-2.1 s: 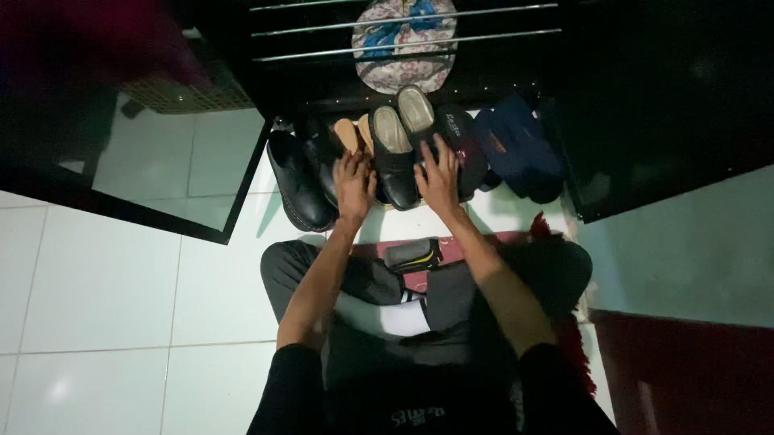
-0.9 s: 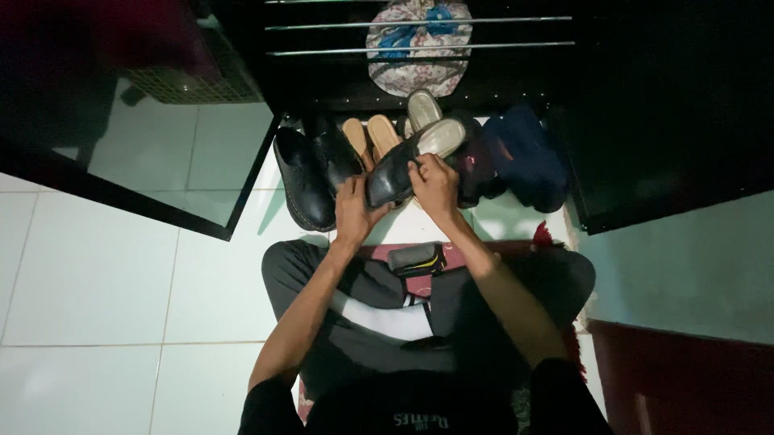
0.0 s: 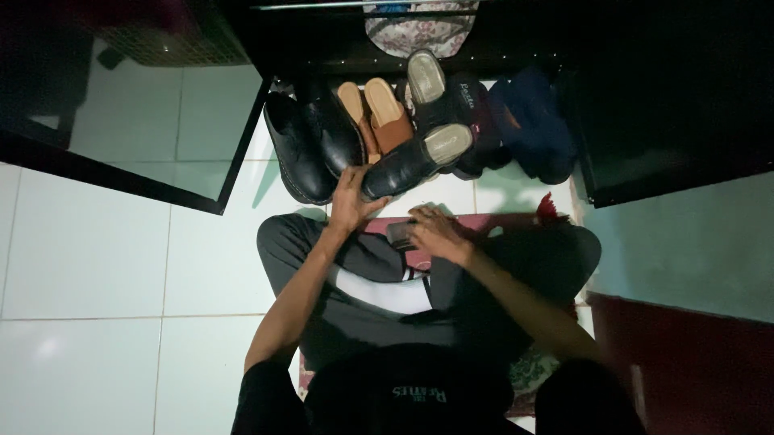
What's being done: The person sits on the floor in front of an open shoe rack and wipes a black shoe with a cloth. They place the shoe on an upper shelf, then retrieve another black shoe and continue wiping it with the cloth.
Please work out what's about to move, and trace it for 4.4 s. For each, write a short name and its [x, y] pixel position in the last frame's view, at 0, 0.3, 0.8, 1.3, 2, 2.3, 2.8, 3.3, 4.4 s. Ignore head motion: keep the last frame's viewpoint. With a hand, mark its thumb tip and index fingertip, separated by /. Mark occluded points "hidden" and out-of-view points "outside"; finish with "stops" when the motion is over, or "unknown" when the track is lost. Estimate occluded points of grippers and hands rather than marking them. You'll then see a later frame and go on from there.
black slip-on shoe with beige insole: [415, 162] [417, 162] [419, 151] [423, 150] [410, 153] [415, 151] [426, 147] [426, 149] [416, 155]
gray cloth with black and yellow stripe: [408, 233] [409, 232] [421, 142] [415, 130] [430, 122] [424, 158] [420, 166] [417, 162] [486, 118]
left hand: [388, 202]/[373, 166] [389, 201]/[373, 168] [380, 175]/[369, 142] [395, 129]/[391, 118] [367, 166]/[363, 132] [356, 162]/[355, 145] [390, 166]/[394, 155] [372, 179]/[366, 157] [370, 165]/[358, 151]
right hand: [407, 237]/[411, 231] [418, 226]/[413, 218] [439, 136]/[432, 122] [432, 116]/[443, 102] [429, 126]/[441, 103] [426, 156]/[424, 143] [425, 166]/[422, 153] [420, 163]/[420, 144] [488, 120]/[500, 104]

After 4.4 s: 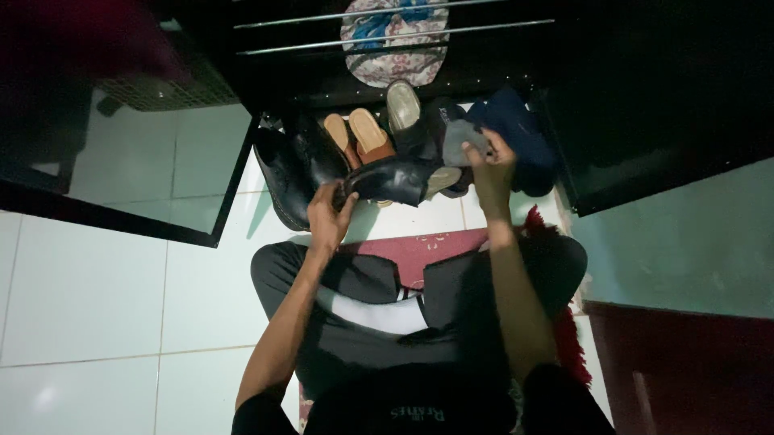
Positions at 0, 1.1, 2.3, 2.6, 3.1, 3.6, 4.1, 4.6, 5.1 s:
black slip-on shoe with beige insole: [399, 181] [428, 170] [418, 168] [424, 165] [422, 164] [431, 163] [421, 156] [421, 155] [422, 147]
gray cloth with black and yellow stripe: [462, 143] [399, 165] [431, 146] [471, 137] [410, 158] [461, 134] [440, 128] [456, 128] [442, 120]
left hand: [355, 193]/[344, 181] [390, 182]/[379, 169] [387, 187]/[374, 173] [392, 183]/[382, 173] [396, 179]/[383, 167] [395, 183]/[381, 174] [390, 175]/[374, 166] [387, 174]/[375, 164] [388, 162]/[374, 151]
right hand: [463, 144]/[473, 129] [404, 176]/[392, 161] [436, 168]/[427, 140] [470, 155]/[467, 129] [429, 166]/[410, 148] [468, 148]/[463, 135] [449, 147]/[441, 122] [455, 139]/[450, 125] [452, 138]/[444, 114]

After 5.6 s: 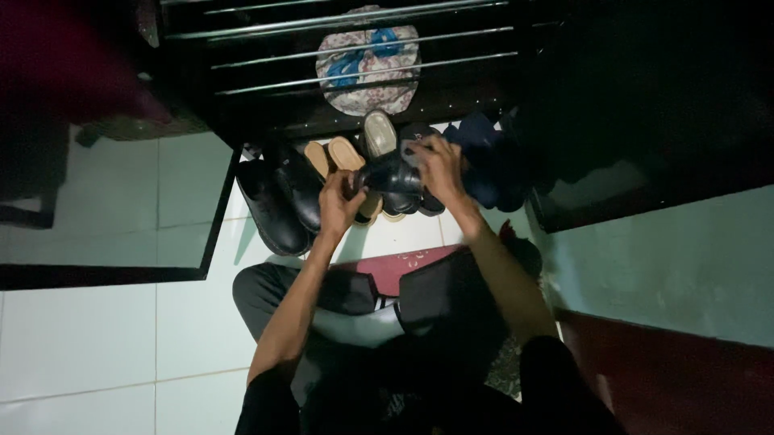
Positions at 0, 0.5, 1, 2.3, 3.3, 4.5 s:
gray cloth with black and yellow stripe: [412, 152] [430, 147] [394, 165] [401, 163] [374, 182] [373, 175]
right hand: [415, 158]/[406, 148] [435, 161]/[433, 142] [404, 177]/[390, 162] [411, 172]/[394, 152] [384, 193]/[364, 179] [383, 186]/[366, 169]

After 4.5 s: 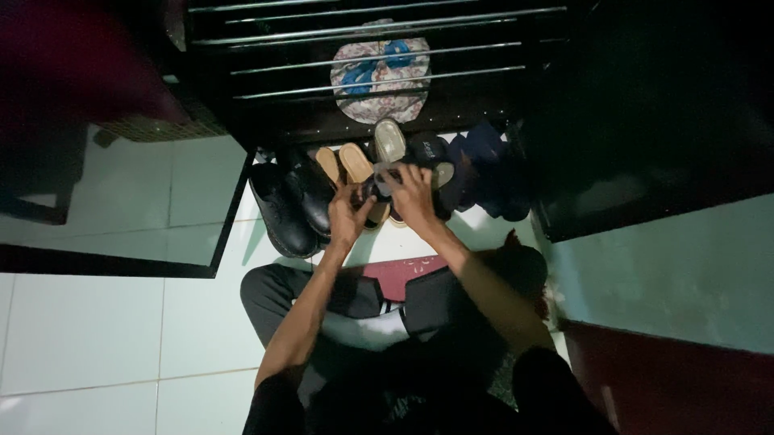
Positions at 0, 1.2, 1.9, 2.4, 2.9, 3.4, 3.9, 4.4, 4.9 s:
black slip-on shoe with beige insole: [404, 181] [410, 182] [409, 178] [408, 181] [409, 180] [404, 178] [410, 175] [408, 175] [424, 161]
gray cloth with black and yellow stripe: [386, 179] [446, 171] [441, 171] [444, 172] [445, 178] [423, 163] [394, 222] [432, 173] [457, 162]
left hand: [375, 197]/[363, 191] [375, 196]/[364, 188] [374, 195]/[365, 187] [375, 195]/[364, 188] [375, 195]/[363, 186] [376, 193]/[364, 186] [376, 185]/[365, 182] [382, 182]/[365, 180] [414, 178]/[398, 150]
right hand: [394, 189]/[380, 172] [448, 168]/[452, 152] [435, 179]/[432, 164] [446, 157]/[454, 166] [441, 178]/[437, 167] [423, 171]/[423, 158] [399, 232]/[394, 221] [431, 182]/[435, 162] [456, 174]/[462, 149]

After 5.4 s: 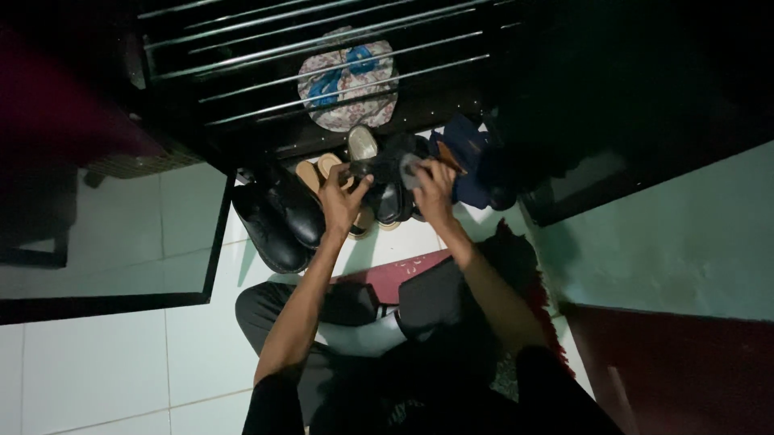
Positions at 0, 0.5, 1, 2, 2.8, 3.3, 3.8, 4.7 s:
black slip-on shoe with beige insole: [387, 166] [388, 175] [387, 178] [388, 188] stops
gray cloth with black and yellow stripe: [411, 170] [399, 159] [411, 164] [402, 169] [409, 157] [406, 166] [381, 181] [399, 178]
left hand: [370, 174]/[350, 165] [395, 181]/[370, 161] [396, 196]/[373, 170] [376, 220]/[375, 193] [370, 218]/[363, 187] [372, 218]/[367, 196] [365, 213]/[370, 195] [370, 223]/[364, 194]
right hand: [413, 185]/[411, 169] [404, 178]/[397, 153] [421, 182]/[410, 159] [412, 180]/[398, 167] [418, 170]/[410, 155] [408, 169]/[410, 158] [396, 192]/[384, 180] [407, 187]/[392, 173]

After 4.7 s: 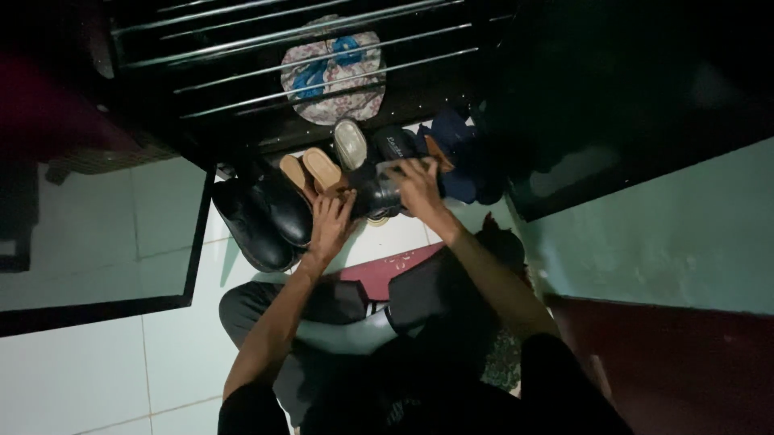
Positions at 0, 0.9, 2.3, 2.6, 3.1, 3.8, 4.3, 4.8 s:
black slip-on shoe with beige insole: [381, 190] [383, 187] [372, 176] [377, 168] [382, 162] [379, 159] [380, 159] [380, 166]
gray cloth with black and yellow stripe: [391, 174] [437, 159] [421, 164] [388, 185] [430, 153] [426, 146] [414, 151] [438, 158]
left hand: [360, 220]/[355, 190] [357, 216]/[353, 184] [369, 198]/[349, 179] [360, 185]/[345, 180] [365, 179]/[352, 179] [365, 173]/[349, 173] [366, 172]/[348, 172] [379, 191]/[348, 180]
right hand: [399, 183]/[383, 169] [438, 168]/[441, 162] [425, 177]/[421, 154] [397, 199]/[386, 183] [433, 170]/[433, 151] [433, 161]/[433, 148] [419, 160]/[414, 154] [438, 166]/[439, 150]

